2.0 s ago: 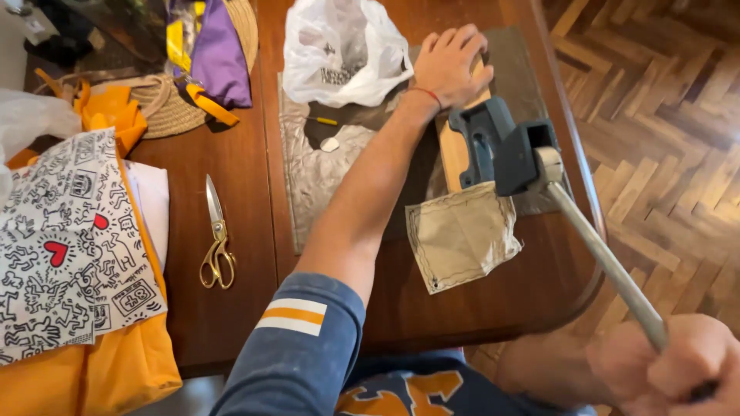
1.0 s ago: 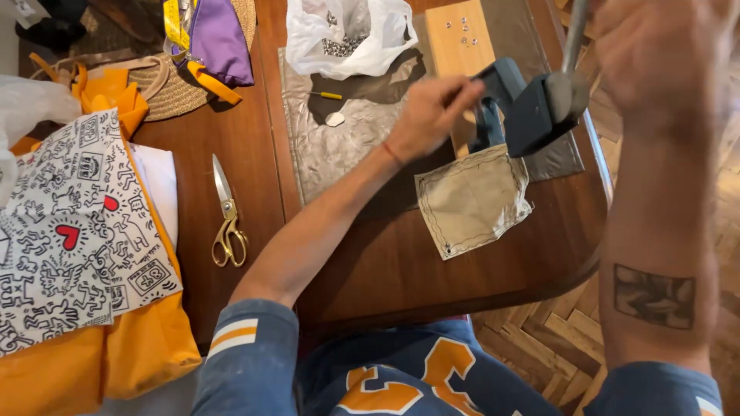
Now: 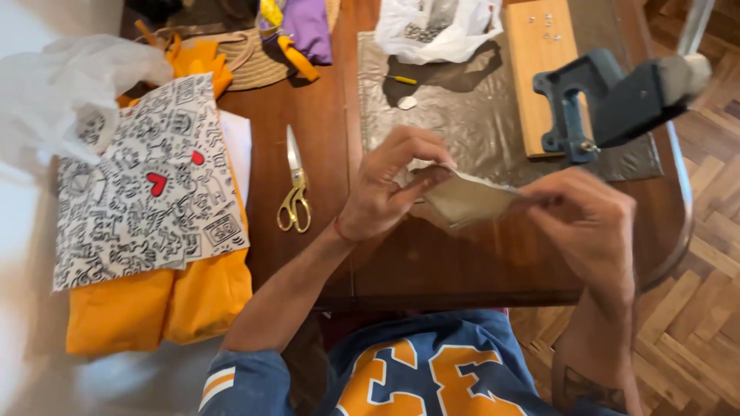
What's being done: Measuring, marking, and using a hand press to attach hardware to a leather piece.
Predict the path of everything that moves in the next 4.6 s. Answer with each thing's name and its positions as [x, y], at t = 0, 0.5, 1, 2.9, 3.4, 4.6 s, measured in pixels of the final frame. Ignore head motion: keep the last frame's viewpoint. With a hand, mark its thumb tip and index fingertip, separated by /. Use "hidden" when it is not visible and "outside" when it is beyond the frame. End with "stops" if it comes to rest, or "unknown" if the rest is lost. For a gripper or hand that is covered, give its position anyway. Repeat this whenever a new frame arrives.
beige stitched leather square: [468, 199] [428, 210] [414, 158] [411, 192] [406, 197] [412, 184]
left hand: [447, 171]/[449, 168] [365, 208]/[373, 211] [362, 196]/[366, 196] [381, 157]/[383, 140] [390, 156]/[380, 126] [390, 151]/[386, 130]
right hand: [531, 205]/[523, 198] [484, 220]/[488, 229] [465, 206]/[464, 218] [442, 42]/[453, 37] [396, 151]/[397, 140] [416, 86]/[421, 78]

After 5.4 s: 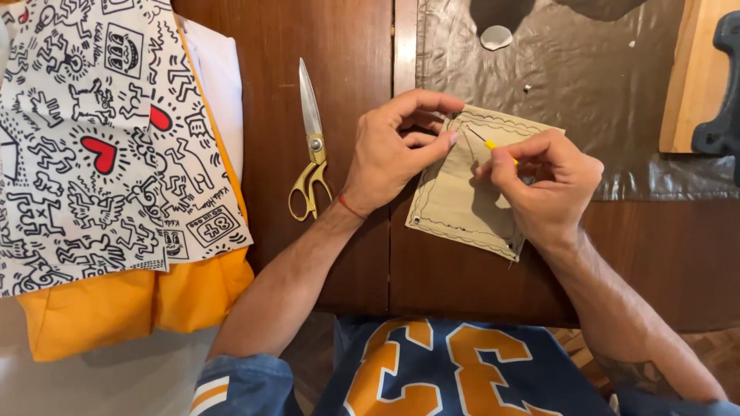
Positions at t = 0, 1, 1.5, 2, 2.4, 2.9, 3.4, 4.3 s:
beige stitched leather square: [472, 185] [470, 185] [471, 180] [469, 180] [471, 183] [472, 183] [488, 178] [478, 192]
yellow-handled seam ripper: [489, 144] [470, 146] [471, 141] [468, 138] [470, 136] [476, 137] [555, 69] [563, 59]
small metal rivet: [527, 88] [527, 88] [527, 88] [527, 88] [527, 88] [527, 88] [527, 88] [460, 118]
left hand: [457, 134]/[457, 101] [455, 135]/[452, 101] [457, 128]/[450, 80] [459, 126]/[456, 77] [460, 128]/[459, 82] [457, 129]/[452, 74] [455, 121]/[460, 102] [455, 124]/[458, 112]
right hand: [490, 146]/[500, 155] [468, 153]/[478, 159] [474, 149]/[479, 158] [473, 147]/[479, 157] [473, 144]/[479, 155] [476, 142]/[484, 151] [551, 71]/[572, 79] [467, 121]/[473, 117]

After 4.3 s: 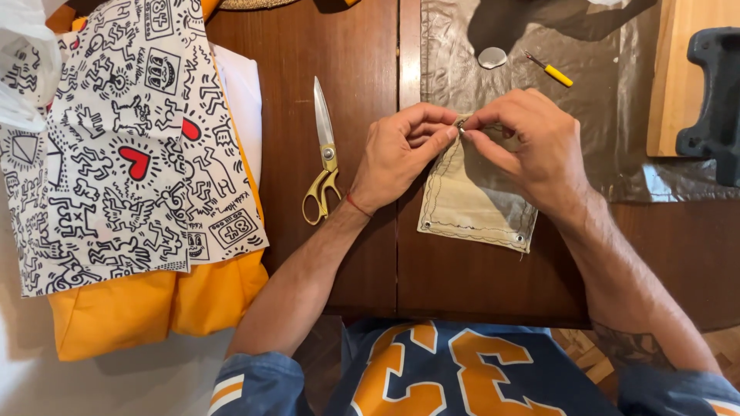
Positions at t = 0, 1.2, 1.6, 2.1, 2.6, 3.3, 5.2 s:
beige stitched leather square: [480, 194] [538, 193] [622, 231] [638, 280] [683, 229] [685, 220] [695, 234]
small metal rivet: [461, 127] [518, 241] hidden hidden hidden hidden hidden
left hand: [457, 132]/[459, 121] [505, 251]/[513, 244] [609, 290]/[626, 281] [699, 276]/outside outside/[713, 173] [719, 114]/[728, 100] outside
right hand: [468, 129]/[474, 126] [523, 232]/[523, 232] [606, 254]/[599, 236] [692, 267]/[667, 259] outside outside unknown

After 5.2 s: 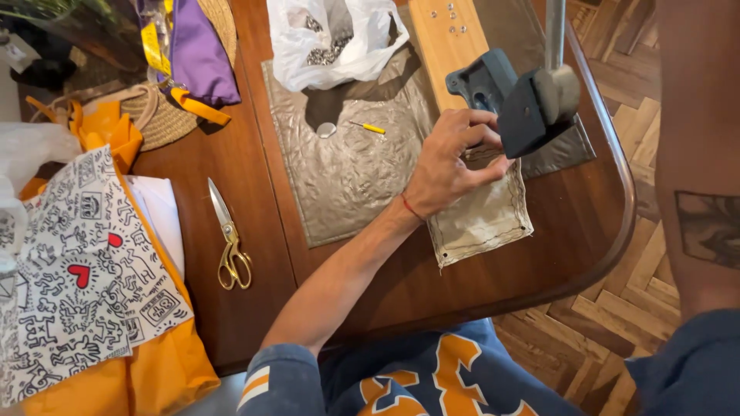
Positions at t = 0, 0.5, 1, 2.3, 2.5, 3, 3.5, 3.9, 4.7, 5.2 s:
beige stitched leather square: [482, 214] [479, 214] [480, 217] [486, 220] [486, 220] [486, 220] [486, 220] [482, 226] [351, 224] [341, 226]
dark hand press with metal lever: hidden hidden [528, 120] [515, 122] [519, 117] [522, 110] [529, 101] stops
left hand: [510, 158]/[500, 146] [515, 157]/[508, 145] [509, 166]/[500, 150] [520, 39]/[507, 84] [528, 39]/[511, 82] [525, 39]/[504, 74] [498, 35]/[519, 26] [501, 182]/[496, 155] [316, 213]/[301, 203] [319, 287]/[314, 270]

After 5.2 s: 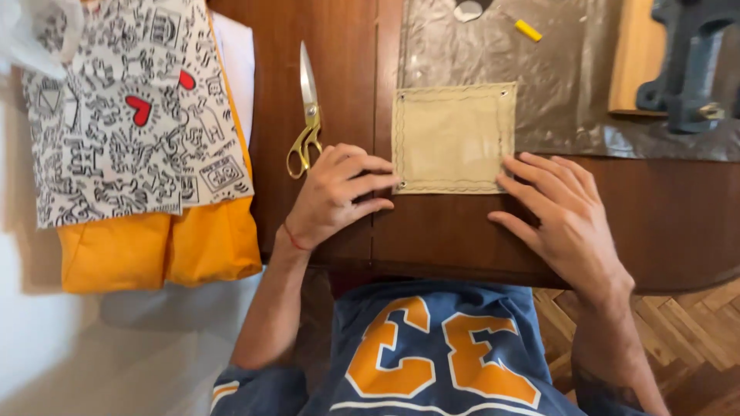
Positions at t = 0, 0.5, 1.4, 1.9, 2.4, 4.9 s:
beige stitched leather square: [454, 139] [455, 136] [453, 139] [445, 133] [443, 134] [424, 183]
yellow-handled seam ripper: [526, 29] [526, 29] [526, 29] [523, 30] [476, 63] [532, 70]
left hand: [395, 201]/[399, 180] [405, 183]/[399, 179] [413, 108]/[408, 79] [420, 86]/[425, 71] [415, 93]/[421, 79] unknown
right hand: [491, 211]/[499, 179] [504, 185]/[508, 177] [531, 152]/[542, 125] [517, 54]/[536, 33] [481, 70]/[489, 46] [502, 109]/[512, 98]

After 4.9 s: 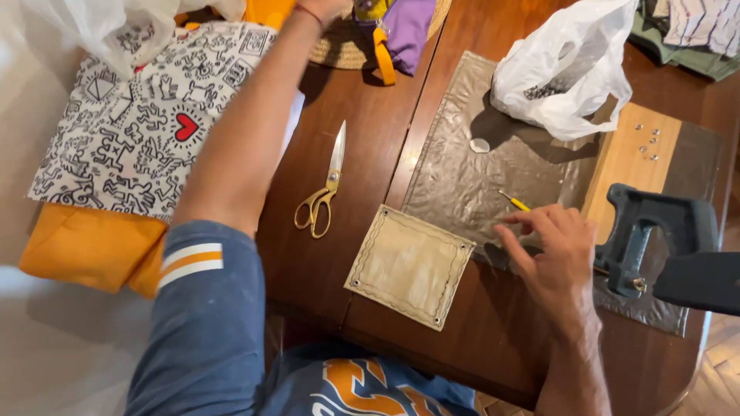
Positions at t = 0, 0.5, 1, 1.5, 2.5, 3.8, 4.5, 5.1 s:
yellow and white measuring tape: hidden hidden [310, 131] [376, 154] [424, 151] [443, 179] [448, 196] [439, 196]
right hand: [496, 228]/[506, 222] [454, 205]/[460, 183] [350, 148]/[382, 74] [419, 152]/[443, 116] [419, 181]/[418, 128] [471, 231]/[470, 222] [486, 277]/[487, 270] [482, 285]/[461, 262]

